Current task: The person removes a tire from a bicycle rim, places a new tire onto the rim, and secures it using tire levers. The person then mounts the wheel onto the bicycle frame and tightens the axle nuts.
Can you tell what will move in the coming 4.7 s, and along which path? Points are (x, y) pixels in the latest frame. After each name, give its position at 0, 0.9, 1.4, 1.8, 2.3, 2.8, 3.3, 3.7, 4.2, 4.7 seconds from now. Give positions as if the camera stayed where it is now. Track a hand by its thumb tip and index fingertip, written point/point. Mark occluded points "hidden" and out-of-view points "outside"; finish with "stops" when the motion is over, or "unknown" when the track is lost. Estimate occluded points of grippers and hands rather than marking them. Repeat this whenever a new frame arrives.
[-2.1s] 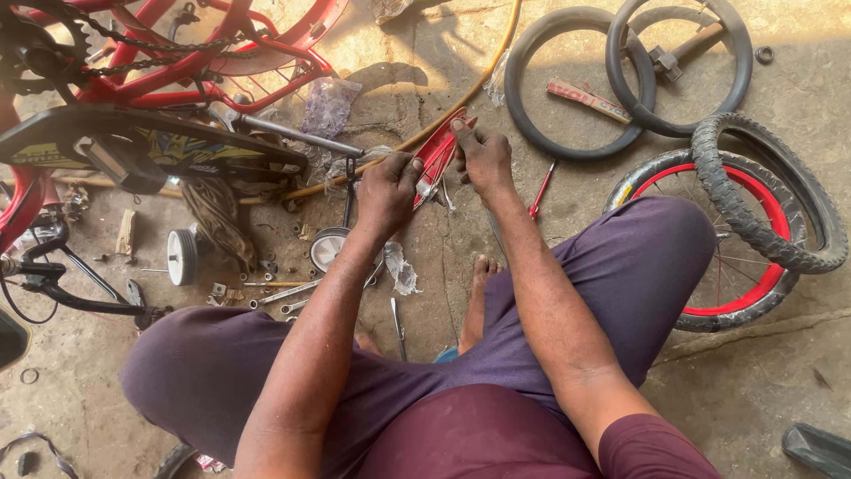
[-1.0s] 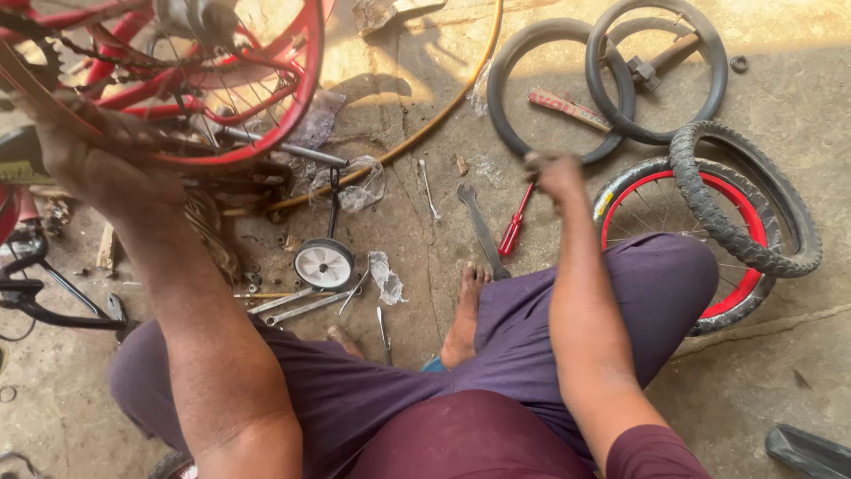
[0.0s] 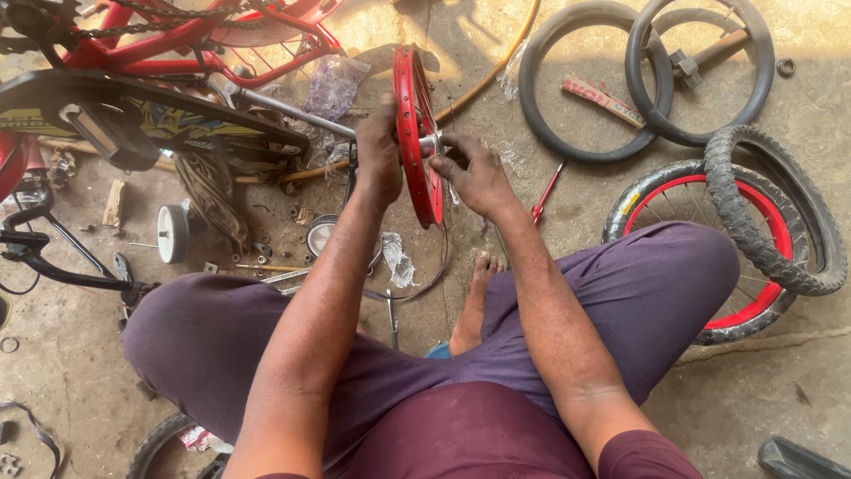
red spoked wheel rim: (418, 138) (398, 192) (414, 169) (391, 180) (375, 162) (370, 168) (372, 164) (370, 165) (445, 135) (449, 140)
long purple rim tape: (432, 273) (560, 153) (587, 141) (741, 123) (583, 143) stops
left hand: (385, 93)/(413, 109) (320, 192)/(322, 168) (332, 167)/(333, 156) (320, 168)/(322, 163) (301, 157)/(307, 149) (292, 163)/(298, 157) (294, 162)/(297, 156) (294, 167)/(294, 157) (373, 135)/(364, 121) (409, 133)/(386, 149)
right hand: (433, 164)/(444, 140) (616, 122)/(599, 117) (671, 98)/(642, 84) outside/(834, 122) (490, 204)/(494, 165) (468, 173)/(468, 171) (451, 189)/(451, 153) (465, 168)/(463, 167) (562, 78)/(566, 69) (622, 92)/(619, 69)

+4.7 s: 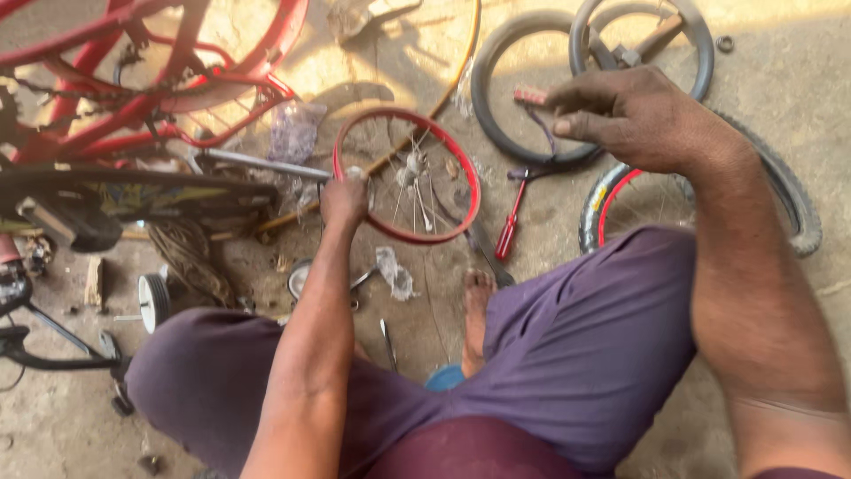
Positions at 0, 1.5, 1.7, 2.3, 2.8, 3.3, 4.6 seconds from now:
red spoked wheel rim: (407, 176) (394, 199) stops
new black tire with yellow label: hidden hidden hidden (395, 187) (410, 191) (424, 185) (458, 219)
left hand: (367, 172)/(347, 189) (379, 89)/(363, 54) (371, 97)/(353, 56) (330, 192)/(314, 176) (348, 206)/(330, 199) (343, 174)/(327, 165) (449, 222)/(446, 192)

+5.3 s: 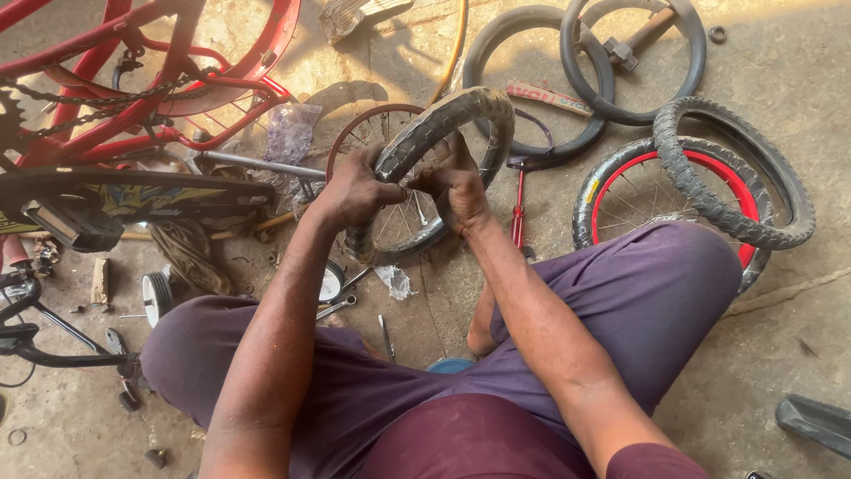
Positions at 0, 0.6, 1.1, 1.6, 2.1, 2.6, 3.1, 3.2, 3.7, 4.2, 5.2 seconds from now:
new black tire with yellow label: (431, 173) (411, 165) (411, 168) (406, 160) (380, 153) (429, 148) (403, 157) (411, 154) (420, 150) (397, 178) (391, 171)
scrap of clear plastic wrap: hidden (411, 176) hidden hidden hidden (516, 156) (568, 158) (575, 165) (551, 195) stops
left hand: (396, 198)/(392, 170) (374, 176)/(369, 139) (393, 160)/(374, 148) (388, 163)/(363, 131) (328, 178)/(315, 158) (257, 145)/(319, 150) (342, 158)/(330, 151) (344, 154)/(332, 147) (344, 153)/(331, 150) (329, 182)/(311, 177) (323, 179)/(312, 174)
right hand: (424, 174)/(437, 117) (431, 165)/(431, 159) (393, 155)/(388, 158) (389, 167)/(389, 176) (535, 144)/(548, 138) (555, 135)/(535, 135) (595, 154)/(589, 149) (602, 152)/(595, 148) (575, 121)/(559, 129) (462, 139)/(479, 121) (459, 127)/(476, 113)

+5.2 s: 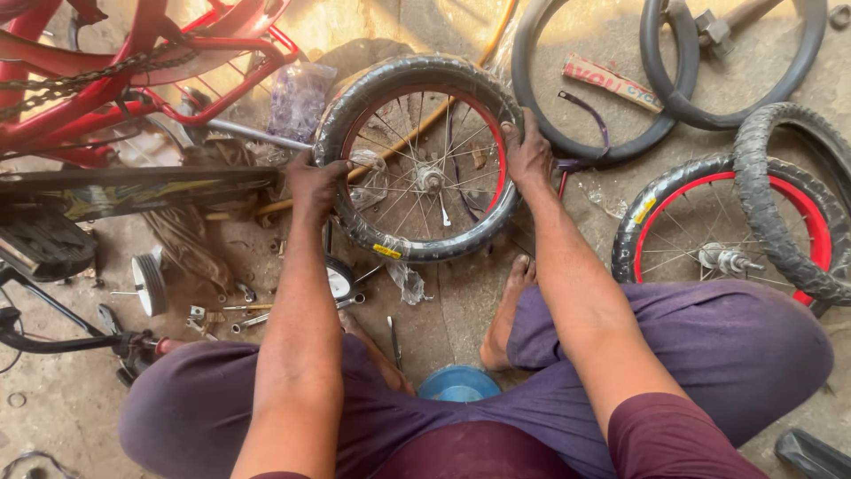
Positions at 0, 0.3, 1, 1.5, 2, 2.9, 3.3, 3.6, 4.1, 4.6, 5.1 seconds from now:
red spoked wheel rim: (428, 173) (428, 173) (416, 183) (415, 178) (412, 186) (415, 190) (426, 173) (426, 172) (435, 171) (422, 163) (430, 184)
new black tire with yellow label: (420, 158) (422, 161) (417, 163) (419, 160) (422, 169) (423, 177) (430, 171) (429, 171) (437, 164) (424, 155) (433, 179)
flat metal tire lever: hidden hidden hidden hidden hidden (378, 265) (368, 199) (363, 202) (341, 220) (354, 188) (380, 217)
left hand: (343, 160)/(332, 151) (351, 174)/(333, 166) (328, 162)/(297, 145) (328, 148)/(310, 124) (337, 159)/(326, 146) (364, 177)/(335, 168) (359, 179)/(339, 165) (361, 177)/(342, 159) (364, 172)/(361, 152) (350, 150)/(345, 139) (363, 170)/(344, 147)
right hand: (505, 116)/(526, 100) (506, 124)/(525, 110) (506, 205)/(527, 203) (486, 218)/(512, 203) (439, 283)/(436, 276) (404, 270)/(400, 274) (381, 210)/(381, 221) (370, 213)/(371, 225) (330, 227)/(325, 231) (374, 201)/(383, 200) (399, 223)/(393, 227)

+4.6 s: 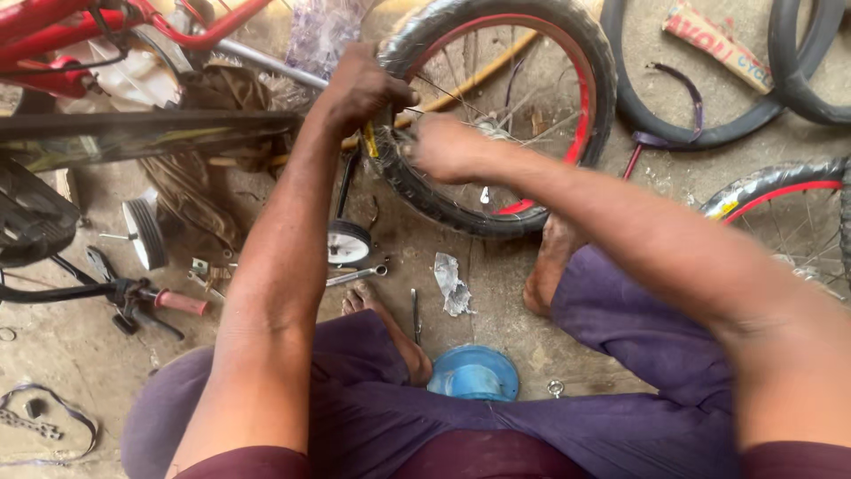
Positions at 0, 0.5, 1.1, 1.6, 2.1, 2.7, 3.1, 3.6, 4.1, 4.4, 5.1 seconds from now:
red spoked wheel rim: (492, 122) (496, 150) (506, 152) (503, 152) (487, 138) (510, 138) (510, 138) (516, 137) (502, 148) (513, 156) (522, 160)
new black tire with yellow label: (491, 112) (495, 141) (506, 148) (504, 135) (486, 126) (508, 123) (508, 123) (519, 129) (504, 132) (514, 142) (525, 151)
flat metal tire lever: (403, 140) (434, 180) (435, 196) (393, 223) (369, 192) (393, 181) (390, 182) (404, 187) (420, 193) (411, 206) (453, 210)
left hand: (408, 95)/(401, 81) (419, 121)/(397, 90) (435, 127)/(413, 87) (429, 124)/(419, 101) (404, 131)/(394, 105) (361, 145)/(356, 142) (340, 152)/(336, 151) (432, 101)/(411, 89) (430, 113)/(391, 107) (445, 125)/(405, 115) (452, 134)/(412, 122)
right hand: (424, 158)/(432, 158) (456, 190)/(445, 192) (446, 202)/(456, 201) (381, 228)/(378, 234) (354, 203)/(350, 210) (376, 181)/(368, 194) (375, 180)/(368, 187) (350, 193)/(341, 202) (428, 199)/(436, 207) (427, 211)/(431, 220) (472, 206)/(485, 210)

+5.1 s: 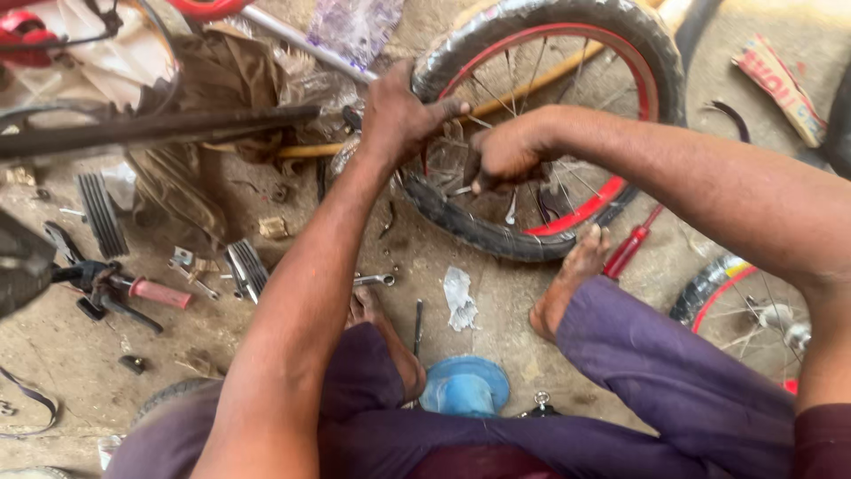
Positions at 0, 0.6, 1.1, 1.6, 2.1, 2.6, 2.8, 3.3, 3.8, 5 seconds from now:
red spoked wheel rim: (539, 137) (543, 136) (553, 138) (547, 135) (540, 138) (541, 134) (544, 123) (533, 109) (515, 124) (537, 147)
new black tire with yellow label: (543, 126) (549, 126) (557, 128) (548, 126) (544, 119) (547, 118) (553, 105) (536, 90) (517, 102) (541, 132)
flat metal tire lever: (460, 192) (464, 196) (463, 192) (460, 193) (467, 228) (418, 229) (419, 210) (421, 199) (449, 230) (447, 217)
left hand: (462, 105)/(417, 86) (467, 116)/(428, 88) (472, 114)/(434, 83) (468, 115)/(437, 81) (466, 111)/(432, 82) (450, 83)/(421, 68) (440, 79)/(405, 64) (433, 123)/(399, 115) (408, 130)/(383, 114) (435, 137)/(404, 115)
right hand: (481, 189)/(495, 193) (496, 203)/(491, 190) (502, 191)/(503, 185) (490, 198)/(486, 184) (461, 221)/(462, 228) (392, 231)/(388, 235) (374, 219)/(373, 218) (402, 223)/(404, 218) (474, 242)/(478, 236) (478, 221)/(486, 213)

